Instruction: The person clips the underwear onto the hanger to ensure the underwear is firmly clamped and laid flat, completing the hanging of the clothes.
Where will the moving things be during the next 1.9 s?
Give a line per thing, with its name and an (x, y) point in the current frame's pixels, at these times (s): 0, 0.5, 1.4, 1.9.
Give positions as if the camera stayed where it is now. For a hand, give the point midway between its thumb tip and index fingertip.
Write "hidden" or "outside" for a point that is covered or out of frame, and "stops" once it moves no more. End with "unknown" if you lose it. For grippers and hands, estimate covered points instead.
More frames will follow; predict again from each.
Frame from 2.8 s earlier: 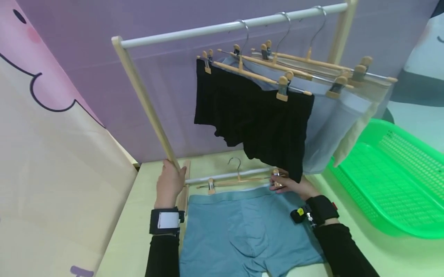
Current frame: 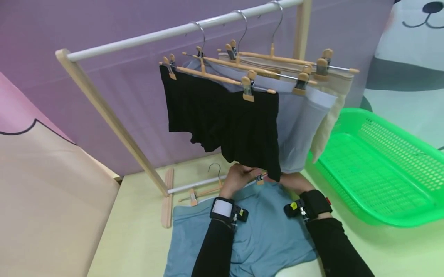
teal boxer shorts: (247, 230) (246, 229) (236, 235) (237, 233)
left hand: (259, 175) (251, 174) (181, 198) (187, 202)

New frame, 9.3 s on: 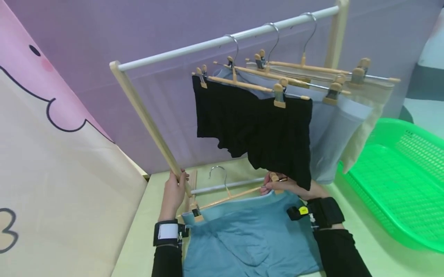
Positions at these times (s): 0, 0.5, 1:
teal boxer shorts: (250, 239) (244, 225) (241, 209)
wooden clip hanger: (230, 198) (228, 179) (229, 164)
right hand: (267, 184) (270, 171) (272, 159)

